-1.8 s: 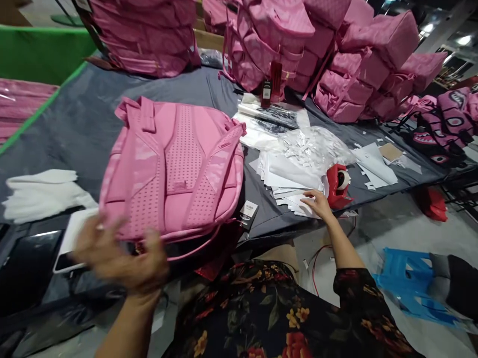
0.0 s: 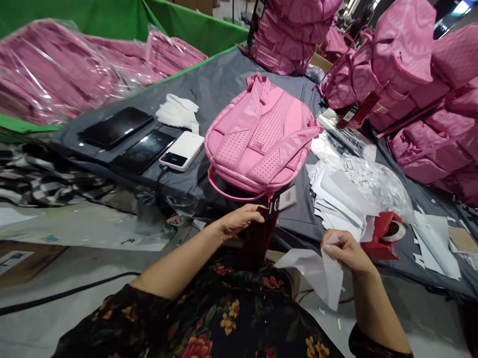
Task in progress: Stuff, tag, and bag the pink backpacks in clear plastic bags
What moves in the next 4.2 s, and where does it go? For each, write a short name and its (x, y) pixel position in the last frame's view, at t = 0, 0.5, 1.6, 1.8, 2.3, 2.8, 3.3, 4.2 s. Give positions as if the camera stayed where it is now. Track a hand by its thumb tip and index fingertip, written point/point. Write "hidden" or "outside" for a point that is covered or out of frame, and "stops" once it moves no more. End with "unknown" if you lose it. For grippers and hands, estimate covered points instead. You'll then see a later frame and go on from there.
white tissue paper sheet: (317, 268) (321, 240) (267, 227) (268, 235) (266, 230) (278, 230) (256, 243) (258, 234)
red and black hang tags: (269, 214) (268, 229) (275, 231) (274, 232) (271, 230) (259, 226) hidden hidden
left hand: (262, 225)/(272, 221) (260, 219)/(270, 210) (272, 222)/(273, 226) (267, 222)/(267, 221) (261, 200)/(260, 202) (262, 197)/(257, 195) (257, 198)/(257, 202) (262, 199)/(261, 200)
right hand: (322, 248)/(323, 250) (314, 220)/(318, 229) (270, 190)/(278, 201) (261, 198)/(267, 200) (263, 199)/(264, 198) (268, 192)/(268, 196) (258, 205)/(257, 201) (259, 204)/(260, 204)

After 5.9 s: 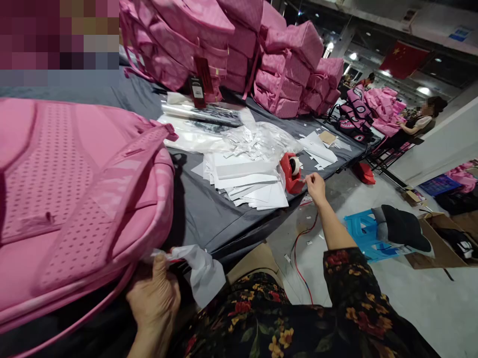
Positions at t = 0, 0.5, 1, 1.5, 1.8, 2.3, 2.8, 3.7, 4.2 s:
pink backpack: (75, 199) (75, 199) (75, 199) (75, 199) (75, 199) (75, 199) (163, 233) (141, 237) (134, 236)
white tissue paper sheet: (200, 271) (199, 265) (197, 269) (197, 272) (192, 284) (206, 301) hidden hidden hidden
left hand: (164, 250)/(161, 259) (166, 244)/(164, 246) (155, 251)/(167, 246) (152, 253)/(152, 245) (150, 250)/(151, 244) outside outside outside outside
right hand: (304, 176)/(307, 181) (191, 231)/(207, 228) (161, 242)/(165, 242) (171, 242)/(169, 236) (131, 255)/(171, 249) (196, 273)/(201, 257) unknown

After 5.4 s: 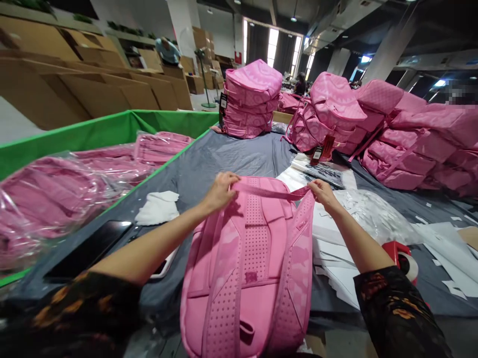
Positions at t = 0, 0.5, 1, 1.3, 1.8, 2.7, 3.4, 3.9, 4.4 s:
pink backpack: (252, 264) (246, 266) (258, 264) (246, 265) (251, 257) (252, 279) (258, 263) stops
left hand: (241, 188)/(242, 188) (264, 206)/(270, 203) (289, 193)/(287, 195) (266, 221)/(268, 226) (257, 280)/(245, 283) (240, 206)/(238, 205) (268, 217)/(256, 200) (268, 220)/(265, 204) (268, 220)/(263, 204)
right hand: (304, 183)/(309, 188) (282, 175)/(286, 182) (293, 184)/(300, 186) (283, 181)/(287, 183) (262, 186)/(266, 180) (266, 208)/(264, 203) (273, 194)/(268, 187) (271, 193)/(269, 188) (225, 186)/(223, 186)

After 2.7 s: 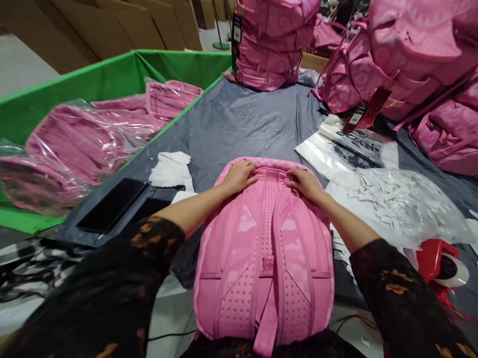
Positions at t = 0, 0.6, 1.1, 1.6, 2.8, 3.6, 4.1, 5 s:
pink backpack: (265, 249) (272, 236) (273, 235) (270, 234) (269, 227) (269, 227) (271, 213) (270, 197)
left hand: (257, 176)/(254, 174) (288, 192)/(275, 171) (287, 196)/(285, 176) (287, 196)/(283, 176) (284, 191)/(282, 177) (267, 164)/(259, 152) (272, 165)/(263, 152) unknown
right hand: (285, 182)/(284, 175) (295, 166)/(290, 157) (293, 164)/(290, 158) (240, 151)/(237, 150) (243, 151)/(244, 150) (286, 152)/(289, 150) (266, 198)/(269, 188) (269, 263)/(267, 259)

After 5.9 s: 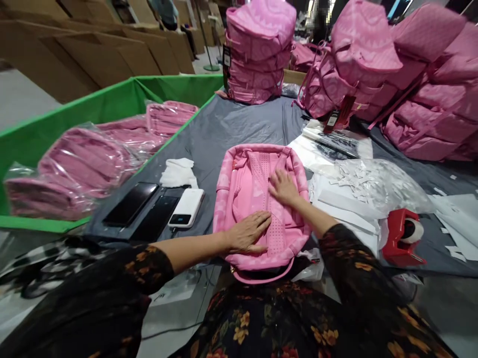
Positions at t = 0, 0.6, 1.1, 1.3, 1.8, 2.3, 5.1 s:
pink backpack: (261, 209) (256, 218) (259, 214) (259, 208) (261, 214) (256, 224) (256, 224)
clear plastic bag: (334, 147) (334, 147) (334, 147) (326, 145) (321, 141) (278, 158) (257, 181)
left hand: (264, 248)/(273, 222) (268, 184)/(268, 172) (273, 191)/(273, 176) (273, 191)/(273, 176) (274, 186)/(274, 176) (240, 180)/(241, 193) (196, 207)/(202, 199)
right hand: (268, 187)/(267, 175) (273, 189)/(269, 180) (302, 156)/(304, 155) (308, 157)/(308, 160) (307, 137)/(307, 145) (260, 166)/(264, 177) (314, 209)/(307, 200)

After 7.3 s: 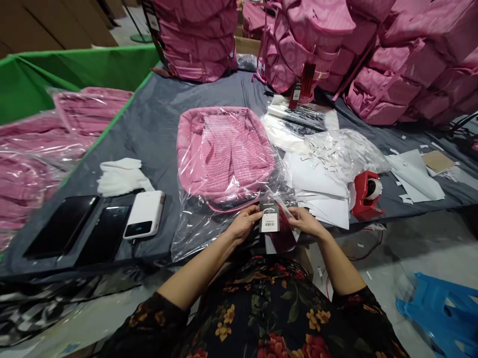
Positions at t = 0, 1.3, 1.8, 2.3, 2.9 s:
white tissue paper sheet: (288, 221) (283, 234) (290, 176) hidden hidden
clear plastic bag: (226, 174) (226, 174) (235, 168) (234, 171) (231, 172)
left hand: (268, 212)/(264, 211) (282, 227)/(277, 232) (282, 184)/(290, 173) unknown
right hand: (283, 218)/(281, 216) (295, 246)/(290, 243) (319, 160)/(310, 165) (302, 197)/(307, 188) (307, 193)/(308, 194)

